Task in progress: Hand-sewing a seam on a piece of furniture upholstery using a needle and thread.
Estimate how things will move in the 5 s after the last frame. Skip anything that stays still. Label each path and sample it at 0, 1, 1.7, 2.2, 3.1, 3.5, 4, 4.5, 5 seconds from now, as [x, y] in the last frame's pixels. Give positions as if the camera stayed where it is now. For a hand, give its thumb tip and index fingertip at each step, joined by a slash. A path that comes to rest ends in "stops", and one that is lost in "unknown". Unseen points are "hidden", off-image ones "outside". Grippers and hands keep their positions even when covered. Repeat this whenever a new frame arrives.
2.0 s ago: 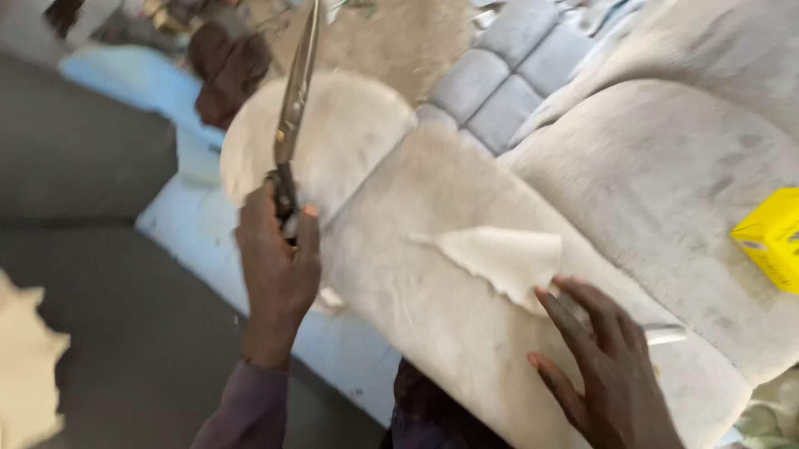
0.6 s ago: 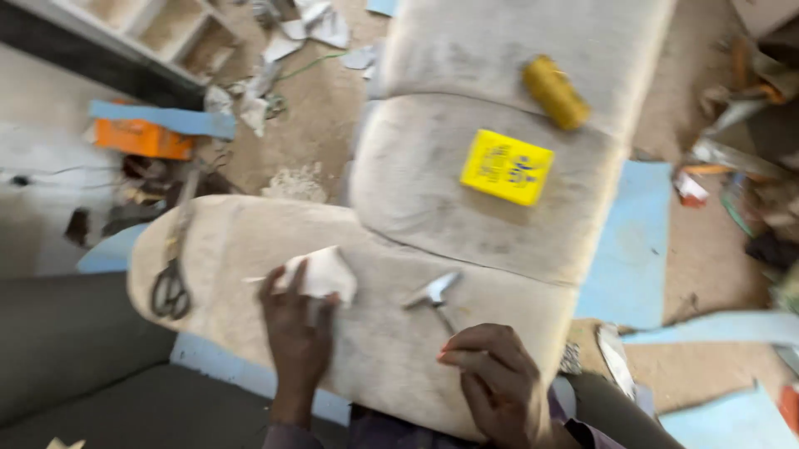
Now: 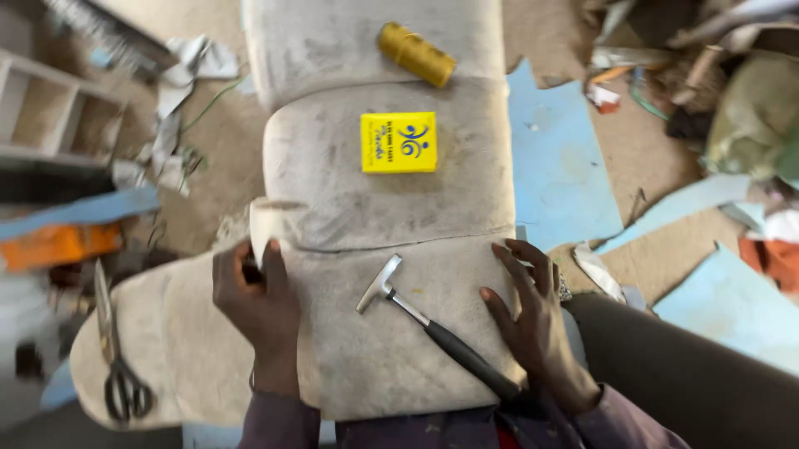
white fabric scrap: [270, 224] hidden hidden [321, 131] stops
curved upholstery needle: hidden hidden outside outside [381, 374] [349, 347] [306, 300] [247, 307] [250, 319]
length of yellow thread: hidden hidden outside outside [469, 336] [449, 330] [402, 334] [384, 333] [352, 330]
left hand: [270, 240]/[262, 247] [380, 244]/[392, 237] [513, 324]/[517, 305] [460, 352]/[467, 351] [363, 380]/[384, 387] [342, 348]/[356, 365] [299, 307]/[313, 313] [227, 315]/[240, 316] [238, 317]/[244, 326]
right hand: [485, 290]/[497, 248] outside outside outside [424, 381]/[413, 370] [434, 367]/[419, 363] [451, 362]/[434, 351] [491, 363]/[480, 349] [433, 361]/[427, 353]

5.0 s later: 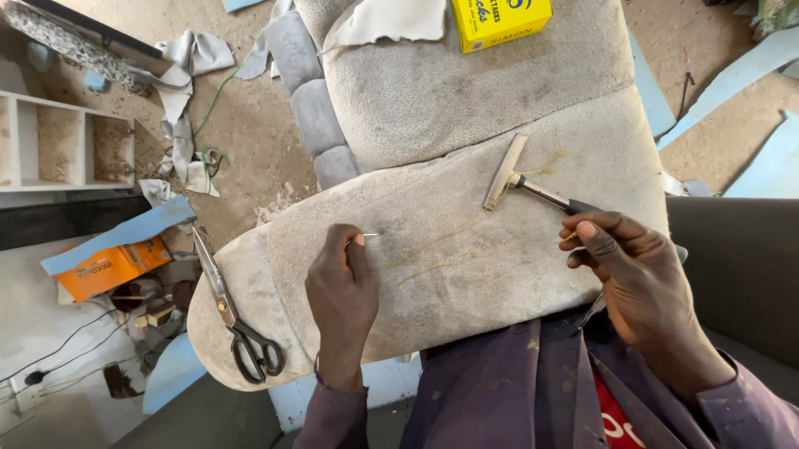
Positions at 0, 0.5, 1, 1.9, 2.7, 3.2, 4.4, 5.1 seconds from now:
curved upholstery needle: [368, 236] [359, 245] [349, 255] stops
length of yellow thread: [449, 249] [512, 245] [420, 251] [414, 251] [417, 250] [412, 252] [411, 260] [414, 276]
left hand: [355, 237]/[361, 247] [392, 223]/[360, 198] [559, 254]/[559, 233] [558, 288]/[554, 278] [528, 281]/[529, 283] [525, 284]/[527, 288] [524, 289]/[530, 282] [519, 277]/[522, 284]
right hand: [581, 228]/[568, 225] [580, 240]/[574, 204] [601, 282]/[596, 287] [556, 288]/[538, 292] [552, 275]/[551, 269] [550, 284]/[578, 264] [539, 297]/[553, 265] [535, 287]/[536, 274]

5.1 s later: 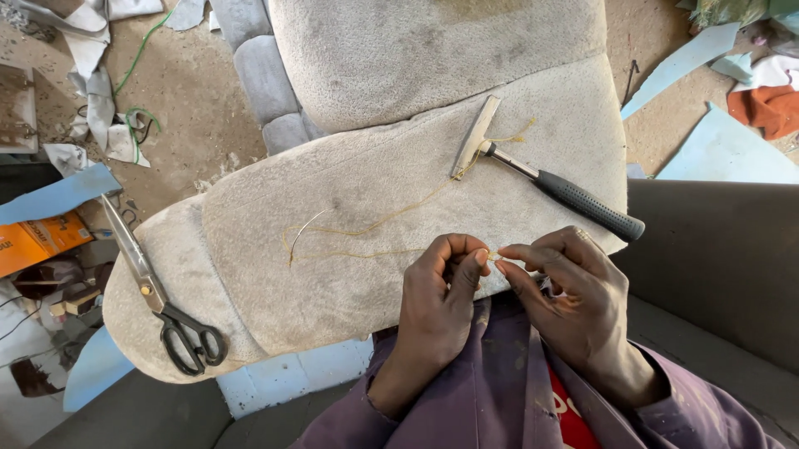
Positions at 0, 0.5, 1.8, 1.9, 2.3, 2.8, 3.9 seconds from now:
left hand: [486, 251]/[488, 259] [487, 249]/[491, 258] [477, 251]/[477, 253] [477, 253]/[478, 257] [478, 257]/[478, 264] [480, 270]/[479, 279] [474, 273]/[475, 275]
right hand: [500, 262]/[502, 248] [496, 262]/[500, 241] [509, 250]/[511, 250] [510, 249]/[512, 249] [489, 262]/[483, 244] [497, 258]/[499, 266] [506, 262]/[497, 255]

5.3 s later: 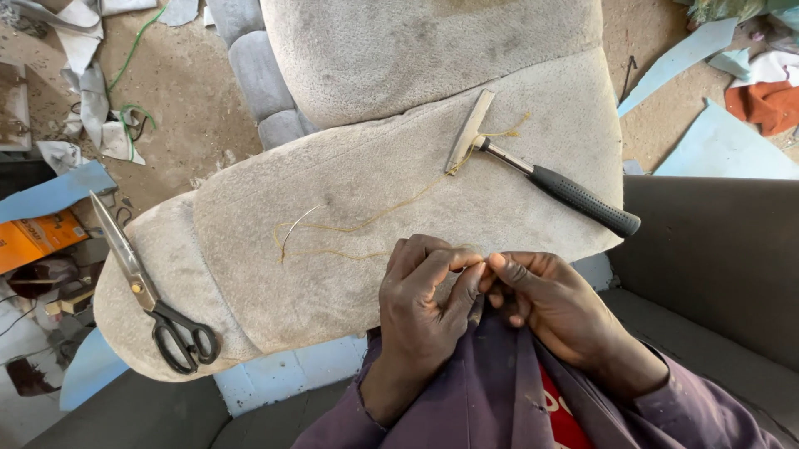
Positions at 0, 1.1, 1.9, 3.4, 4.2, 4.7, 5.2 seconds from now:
left hand: [478, 262]/[477, 259] [478, 270]/[477, 277] [480, 267]/[471, 261] [475, 252]/[474, 253] [480, 248]/[484, 256] [472, 245]/[477, 245] [469, 253]/[474, 261]
right hand: [494, 258]/[482, 285] [498, 271]/[519, 245] [491, 274]/[517, 255] [494, 249]/[495, 254] [488, 250]/[484, 249] [487, 260]/[495, 242] [480, 255]/[473, 237]

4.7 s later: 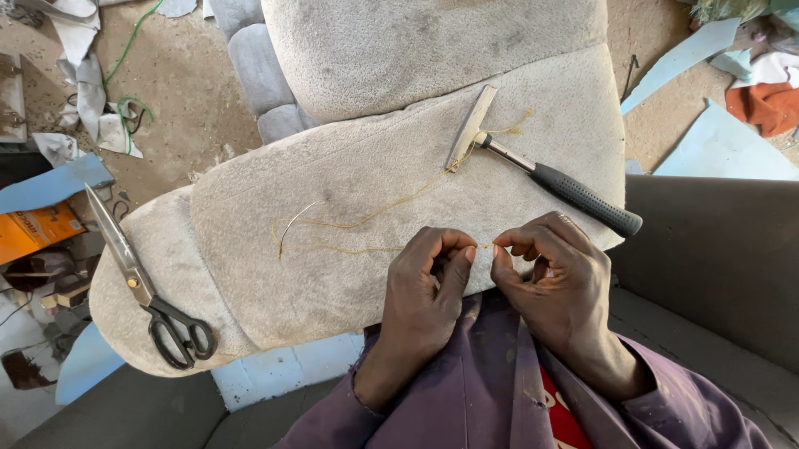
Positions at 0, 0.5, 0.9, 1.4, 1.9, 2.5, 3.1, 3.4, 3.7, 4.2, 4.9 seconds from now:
tack hammer with black grip: [542, 173] [542, 173] [542, 173] [537, 172] [584, 228] [682, 194] [584, 57] outside outside stops
curved upholstery needle: [290, 223] [290, 223] [290, 223] [290, 223] hidden hidden [298, 216] [311, 207] [195, 242] [362, 166] [337, 133]
length of yellow thread: [356, 251] [353, 257] [337, 269] [311, 251] [361, 282] [361, 282] [330, 279] [351, 241] [292, 226] [343, 165] [351, 202]
left hand: [468, 241]/[473, 242] [465, 249]/[470, 258] [467, 279]/[470, 287] [433, 263]/[426, 239] [324, 230]/[317, 208] [333, 224]/[338, 214] [260, 238]/[252, 217] [291, 225]/[286, 207] [163, 275]/[163, 256] [331, 181]/[333, 165] [320, 145]/[323, 146]
right hand: [483, 257]/[492, 239] [476, 252]/[470, 233] [487, 260]/[489, 271] [545, 197]/[574, 165] [607, 243]/[626, 212] [723, 197]/[716, 163] outside unknown

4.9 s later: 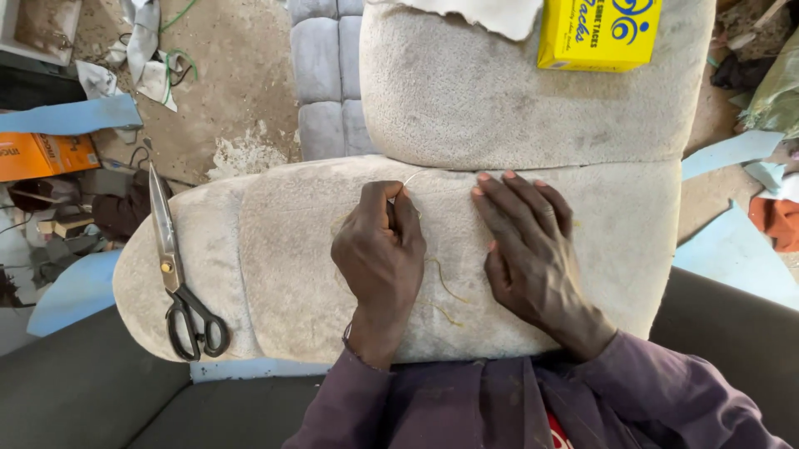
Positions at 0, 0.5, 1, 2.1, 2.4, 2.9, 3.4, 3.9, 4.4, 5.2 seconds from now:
curved upholstery needle: [409, 178] [406, 171] [404, 165] [429, 168] [439, 165] [448, 172] [506, 191] [527, 221] [451, 345] [410, 417]
length of yellow thread: [442, 284] [436, 276] [392, 298] [392, 295] [392, 295] [436, 295] [361, 247] [416, 220] [480, 203] [473, 285]
left hand: [400, 195]/[403, 197] [395, 189]/[397, 197] [393, 170]/[396, 175] [408, 165]/[401, 172] [423, 151]/[421, 161] [424, 163]/[403, 144] [489, 209]/[495, 176] [486, 256]/[510, 243] [423, 335]/[448, 344] [398, 398]/[424, 413]
right hand: [499, 239]/[477, 193] [483, 230]/[463, 188] [482, 230]/[469, 187] [477, 205]/[509, 151] [473, 198]/[486, 146] [462, 168]/[455, 174] [518, 184]/[512, 201] [570, 191]/[528, 205] [500, 216]/[477, 220] [484, 307]/[472, 309]

